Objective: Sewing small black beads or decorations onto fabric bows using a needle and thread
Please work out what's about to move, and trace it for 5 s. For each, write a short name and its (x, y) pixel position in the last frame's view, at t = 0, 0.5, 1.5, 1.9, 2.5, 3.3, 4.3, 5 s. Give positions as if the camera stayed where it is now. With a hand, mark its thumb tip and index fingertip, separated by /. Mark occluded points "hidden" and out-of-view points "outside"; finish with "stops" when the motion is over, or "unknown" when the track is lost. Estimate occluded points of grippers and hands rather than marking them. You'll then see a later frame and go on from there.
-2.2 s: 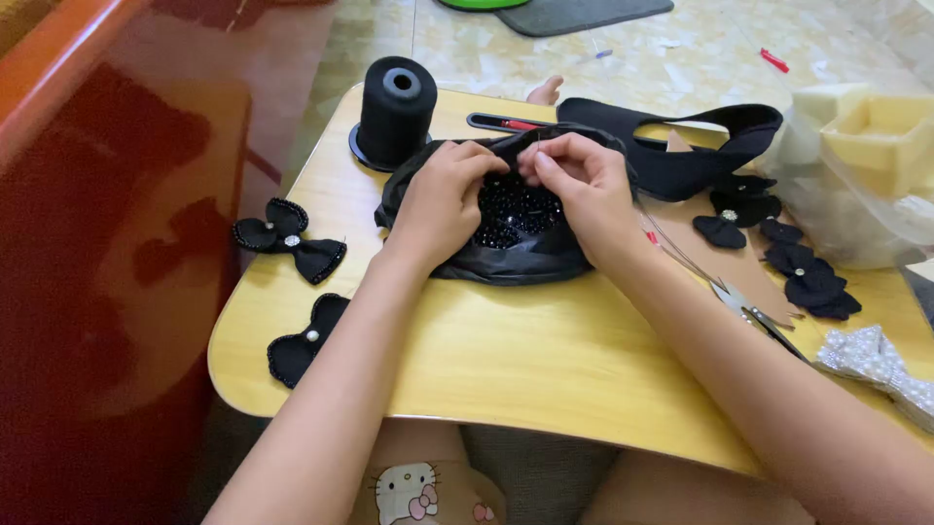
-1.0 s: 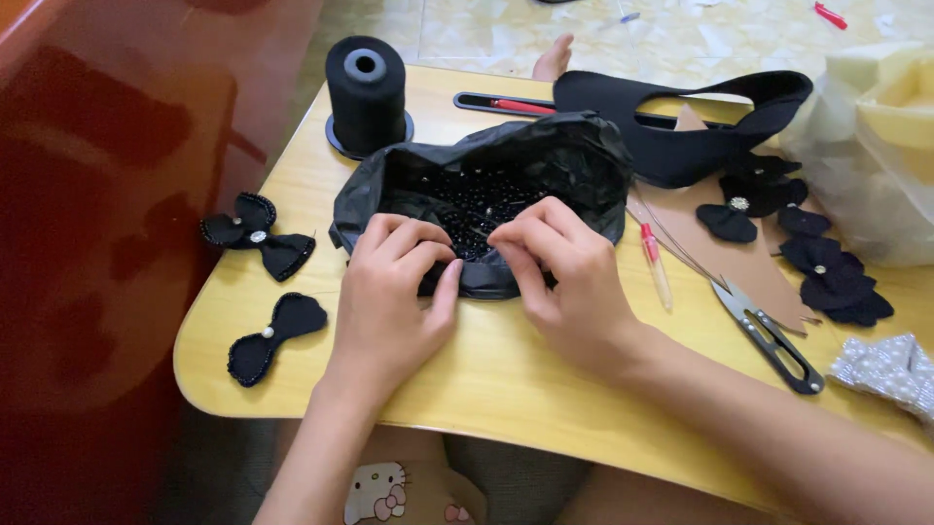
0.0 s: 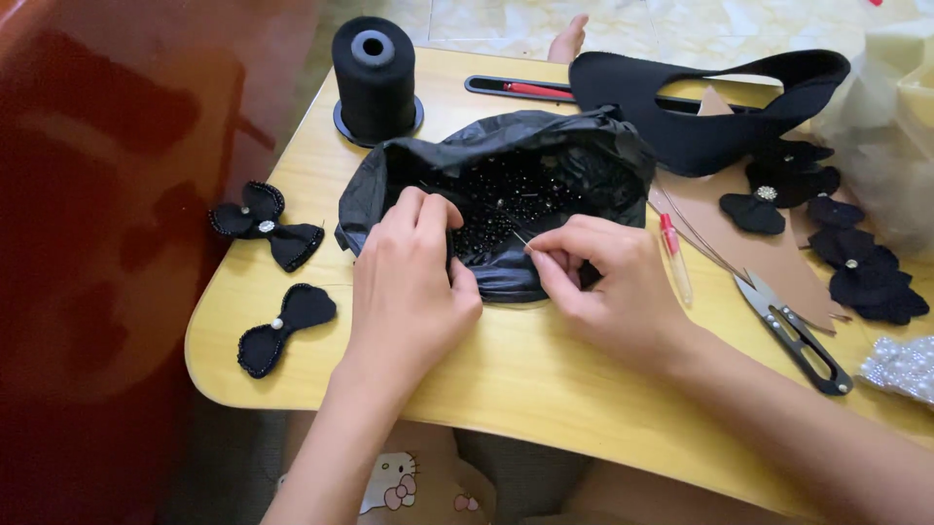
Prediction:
sewing needle with thread: (520, 239) (513, 249) (514, 246) (514, 246) (523, 225) stops
left hand: (449, 269)/(455, 229) (439, 272)/(437, 240) (437, 229)/(428, 231) (456, 250)/(447, 251) (465, 200)/(469, 201) (513, 207)/(478, 188) stops
right hand: (535, 253)/(526, 256) (532, 256)/(523, 260) (536, 253)/(527, 262) (532, 254)/(525, 261) (544, 239)/(531, 238) (544, 227)/(529, 217) stops

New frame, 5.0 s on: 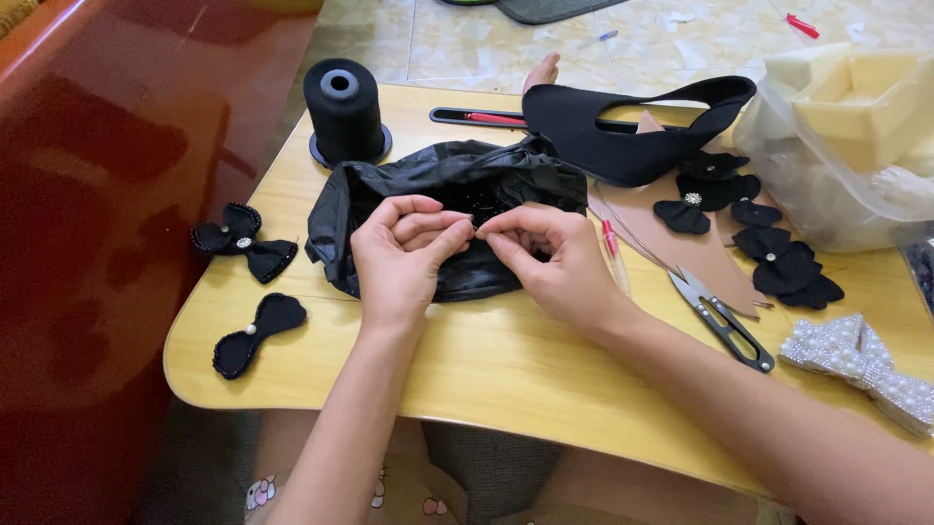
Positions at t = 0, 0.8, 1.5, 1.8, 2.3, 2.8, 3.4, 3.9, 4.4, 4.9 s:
small black bead: hidden (473, 228) (470, 224) (468, 228) (473, 224) (456, 212) (464, 218) stops
left hand: (468, 224)/(438, 208) (468, 223)/(450, 206) (468, 222)/(456, 208) (464, 220)/(456, 208) (471, 222)/(464, 206) (453, 215)/(438, 191) (463, 218)/(448, 193) stops

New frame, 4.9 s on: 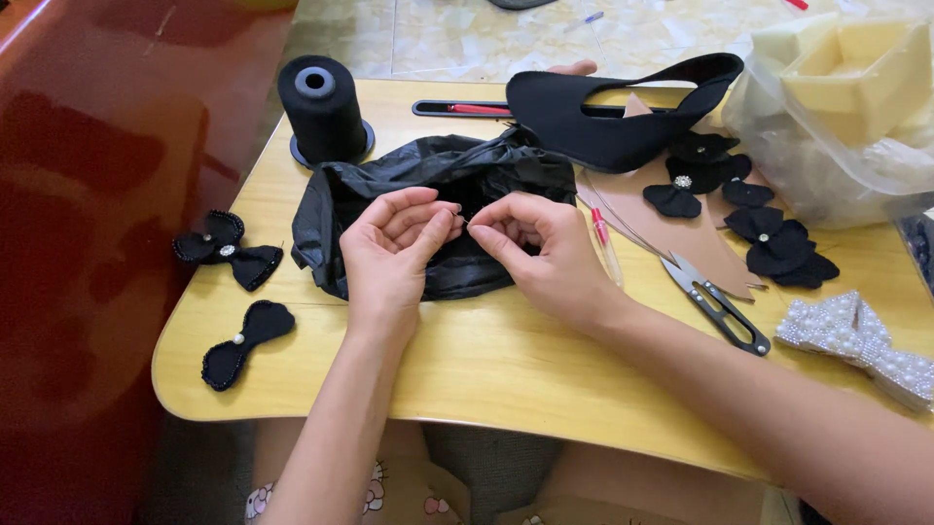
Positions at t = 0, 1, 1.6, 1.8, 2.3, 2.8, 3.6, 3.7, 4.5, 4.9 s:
sewing needle with thread: (464, 222) (469, 221) (473, 208) (473, 209) (472, 212) (462, 216) (459, 224) (459, 223) (475, 198) (489, 189)
left hand: (450, 213)/(434, 191) (429, 200)/(433, 183) (411, 251)/(408, 247) (431, 247)/(424, 245) (426, 252)/(426, 249) (437, 218)/(411, 190) (448, 213)/(433, 202) (450, 213)/(434, 202) (393, 211)/(409, 189) (417, 229)/(417, 226)
right hand: (475, 228)/(469, 225) (476, 231)/(466, 210) (484, 222)/(479, 213) (484, 224)/(479, 215) (485, 224)/(477, 218) (480, 226)/(469, 220) (474, 230)/(466, 228) (474, 231)/(466, 230) (487, 213)/(474, 200) (496, 203)/(488, 192)

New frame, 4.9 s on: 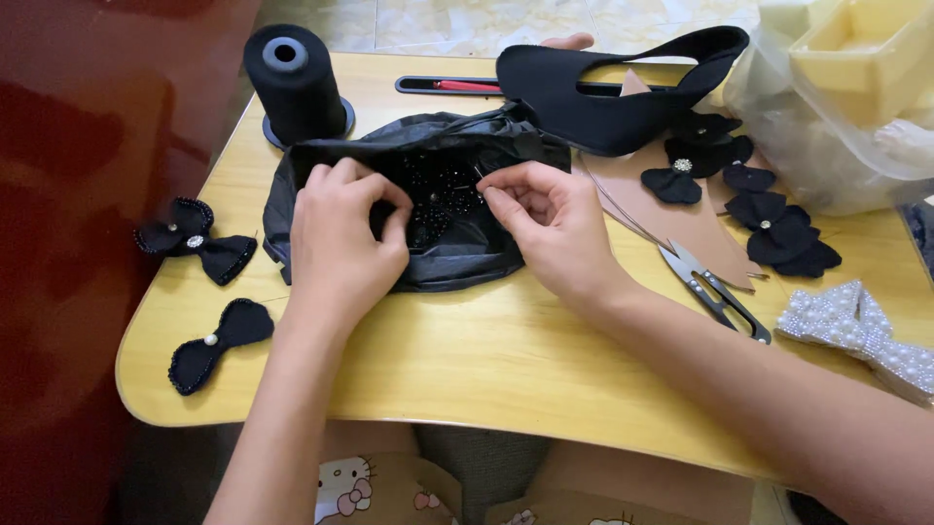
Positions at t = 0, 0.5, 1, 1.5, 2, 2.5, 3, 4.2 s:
sewing needle with thread: (479, 174) (476, 180) (475, 179) (475, 180) (442, 206) (430, 217) stops
left hand: (402, 216)/(401, 213) (445, 232)/(443, 223) (444, 224)/(436, 219) (441, 225)/(430, 212) (436, 214)/(408, 194) (432, 209)/(403, 201) (429, 205)/(402, 195) (435, 209)/(411, 198)
right hand: (485, 189)/(477, 176) (480, 193)/(474, 182) (481, 193)/(473, 181) (480, 194)/(472, 183) (458, 223)/(442, 213) (447, 231)/(432, 219) (448, 235)/(431, 224) (453, 232)/(436, 227)

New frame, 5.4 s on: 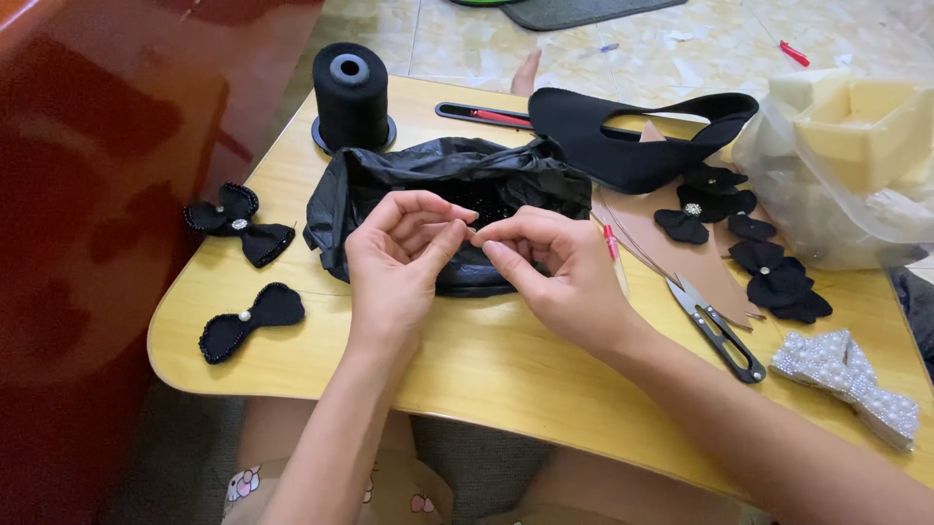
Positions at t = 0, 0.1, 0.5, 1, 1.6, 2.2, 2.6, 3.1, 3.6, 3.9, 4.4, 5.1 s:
sewing needle with thread: (471, 229) (471, 228) (473, 227) (474, 228) (472, 228) (473, 230) (472, 224) (483, 209) (511, 221) (552, 162) (509, 200) (470, 232)
black fabric bow with pearl center: (245, 316) (245, 316) (245, 316) (245, 316) (245, 316) (245, 316) (245, 316) (245, 316) (245, 316) (363, 308) (357, 294) (411, 290)
left hand: (467, 221)/(447, 206) (469, 222)/(450, 205) (468, 222)/(454, 206) (470, 225)/(455, 208) (462, 220)/(449, 208) (466, 224)/(453, 211) (473, 230)/(456, 211) (497, 227)/(470, 204) (514, 249)/(495, 216) (398, 247)/(388, 212) (366, 246)/(344, 227) (467, 247)/(472, 225)
right hand: (486, 245)/(471, 239) (487, 245)/(472, 240) (487, 244)/(472, 239) (489, 240)/(474, 238) (485, 241)/(470, 235) (485, 243)/(470, 237) (484, 246)/(470, 240) (488, 236)/(495, 215) (533, 188)/(524, 190) (573, 150)/(557, 156) (518, 204)/(519, 211) (478, 245)/(459, 243)

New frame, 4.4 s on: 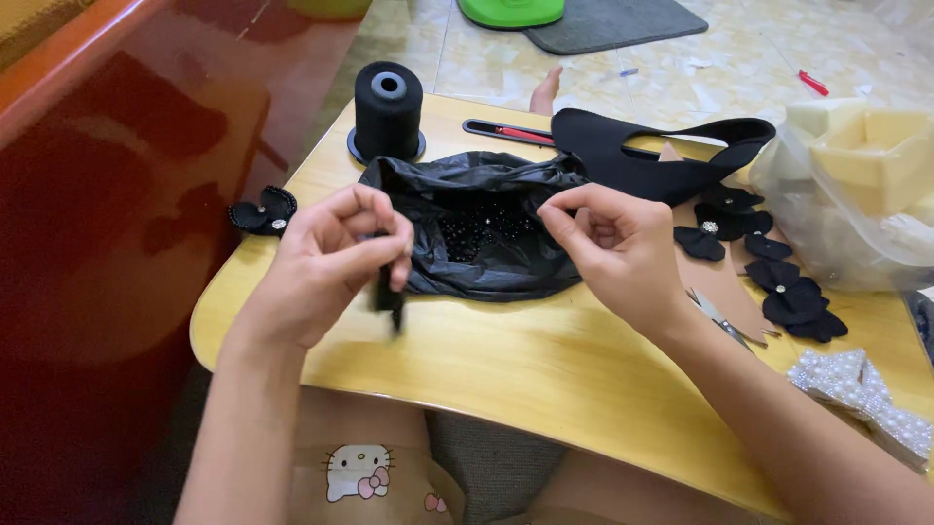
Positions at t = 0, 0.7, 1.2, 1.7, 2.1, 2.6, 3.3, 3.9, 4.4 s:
sewing needle with thread: (537, 209) (498, 237) (498, 256) (501, 260) (498, 263) (502, 257) (521, 247) (528, 235) (527, 234)
black fabric bow with pearl center: (388, 292) (439, 290) (471, 290) (476, 305) (482, 312) (495, 311) (505, 300) (528, 283) (530, 284)
left hand: (404, 245)/(385, 226) (494, 251)/(501, 230) (495, 269)/(501, 250) (494, 300)/(500, 294) (492, 284)/(500, 270) (501, 285)/(507, 270) (506, 266)/(514, 253) (520, 242)/(529, 238) (516, 241)/(525, 237)
right hand: (545, 212)/(546, 219) (506, 250)/(486, 248) (504, 260)/(506, 281) (508, 268)/(507, 273) (510, 267)/(510, 266) (514, 261)/(514, 261) (532, 256)/(526, 240) (539, 244)/(533, 231) (539, 241)/(535, 227)

